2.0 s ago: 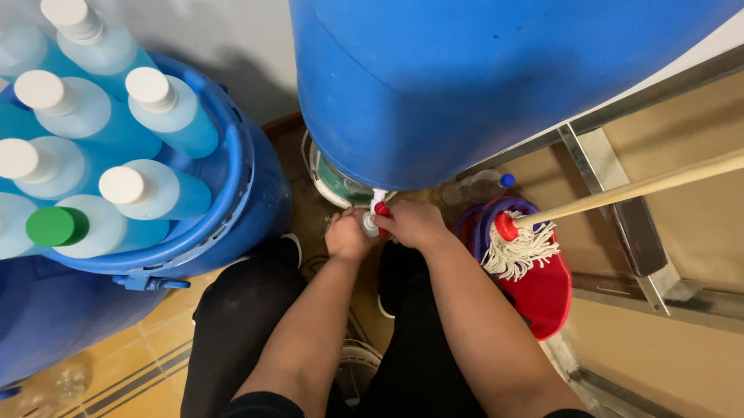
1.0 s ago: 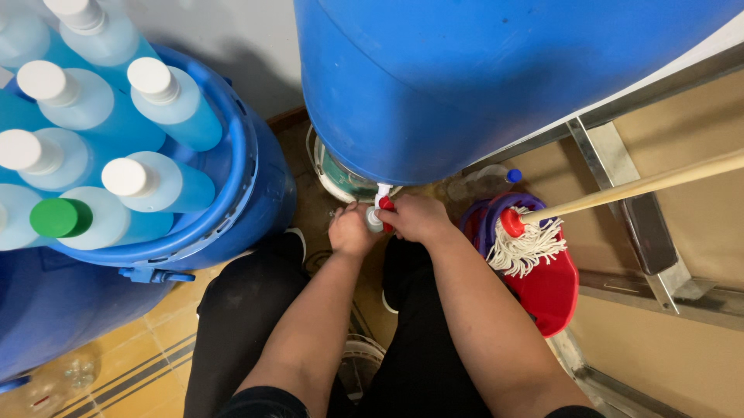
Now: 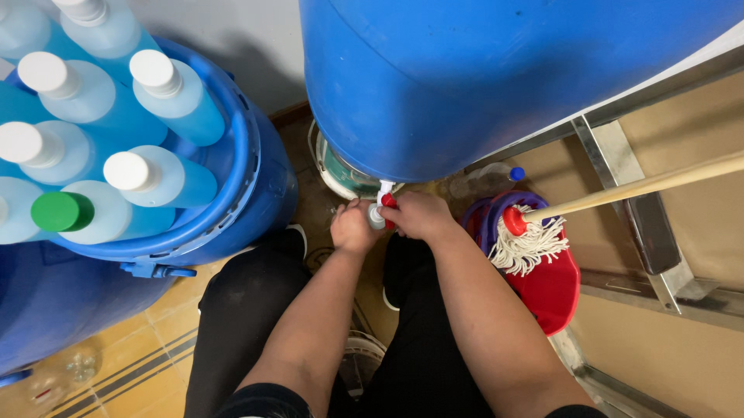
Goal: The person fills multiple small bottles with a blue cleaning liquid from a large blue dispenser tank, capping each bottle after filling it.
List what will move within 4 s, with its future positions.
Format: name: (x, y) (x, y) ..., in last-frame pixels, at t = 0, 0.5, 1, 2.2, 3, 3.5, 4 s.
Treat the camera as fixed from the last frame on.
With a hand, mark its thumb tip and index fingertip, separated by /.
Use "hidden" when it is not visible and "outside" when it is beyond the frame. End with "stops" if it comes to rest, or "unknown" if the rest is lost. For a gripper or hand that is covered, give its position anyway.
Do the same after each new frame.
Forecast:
right hand: (376, 212)/(397, 230) (375, 212)/(399, 231) (377, 212)/(398, 232) (375, 211)/(399, 229) (374, 212)/(398, 231) (382, 218)/(408, 223) (386, 214)/(390, 214)

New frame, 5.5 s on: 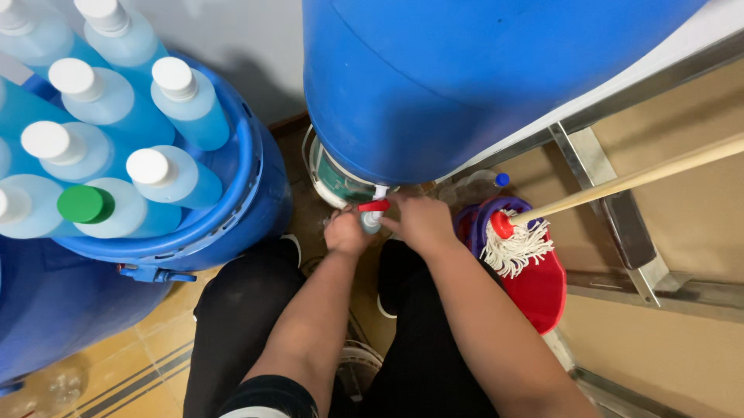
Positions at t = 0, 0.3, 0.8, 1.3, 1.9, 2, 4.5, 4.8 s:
small translucent plastic bottle: (369, 222) (355, 226) (326, 277) (278, 375) (268, 387) (264, 396) hidden outside
white screw cap: hidden hidden (237, 358) outside outside outside hidden outside
left hand: (375, 223)/(361, 215) (357, 238)/(349, 222) (279, 317)/(269, 272) outside outside outside outside outside
right hand: (379, 219)/(389, 201) (394, 246)/(408, 227) (306, 360)/(329, 290) outside outside outside (340, 249)/(333, 229) (349, 263)/(342, 241)

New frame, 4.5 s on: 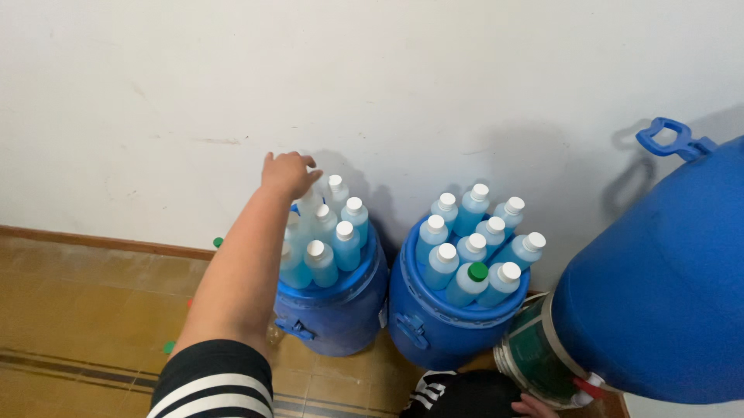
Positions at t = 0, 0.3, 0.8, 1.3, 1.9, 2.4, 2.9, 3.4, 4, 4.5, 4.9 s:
small translucent plastic bottle: (309, 200) (363, 271) outside outside outside (551, 405) (555, 407) stops
red tap handle: (587, 387) (587, 387) (587, 387) (587, 387) (587, 387) (583, 382) (593, 393) (600, 395) (599, 399) stops
left hand: (321, 168)/(313, 168) (345, 169)/(330, 168) outside outside outside outside/(538, 402) outside/(552, 404) outside/(554, 405) outside/(559, 405) stops
right hand: (523, 408)/(519, 388) outside/(530, 401) outside outside outside (577, 376)/(582, 414) (561, 400)/(592, 415) (587, 393)/outside (584, 391)/outside (582, 392)/outside (580, 394)/outside

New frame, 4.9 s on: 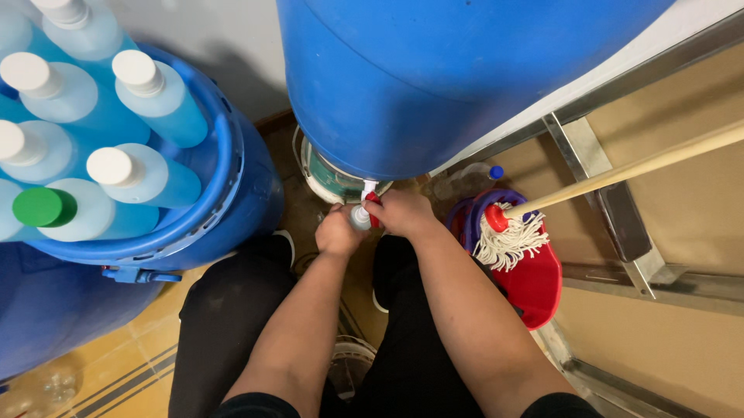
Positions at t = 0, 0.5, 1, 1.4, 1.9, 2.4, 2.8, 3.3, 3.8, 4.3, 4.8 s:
right hand: (362, 204)/(381, 226) (362, 203)/(381, 228) (362, 203)/(381, 228) (361, 204)/(381, 228) (361, 205)/(380, 229) (362, 204)/(381, 229) (362, 204)/(380, 229) (374, 205)/(397, 214) (382, 224)/(372, 199) (381, 232)/(369, 198) (381, 229)/(371, 207)

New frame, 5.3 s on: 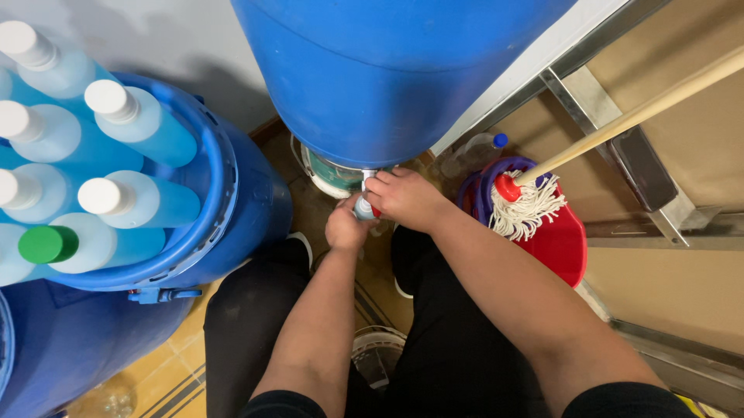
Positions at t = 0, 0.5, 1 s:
red tap handle: (375, 210) (359, 205) (353, 196)
right hand: (380, 214)/(378, 199) (357, 212)/(372, 195) (351, 202)/(369, 191)

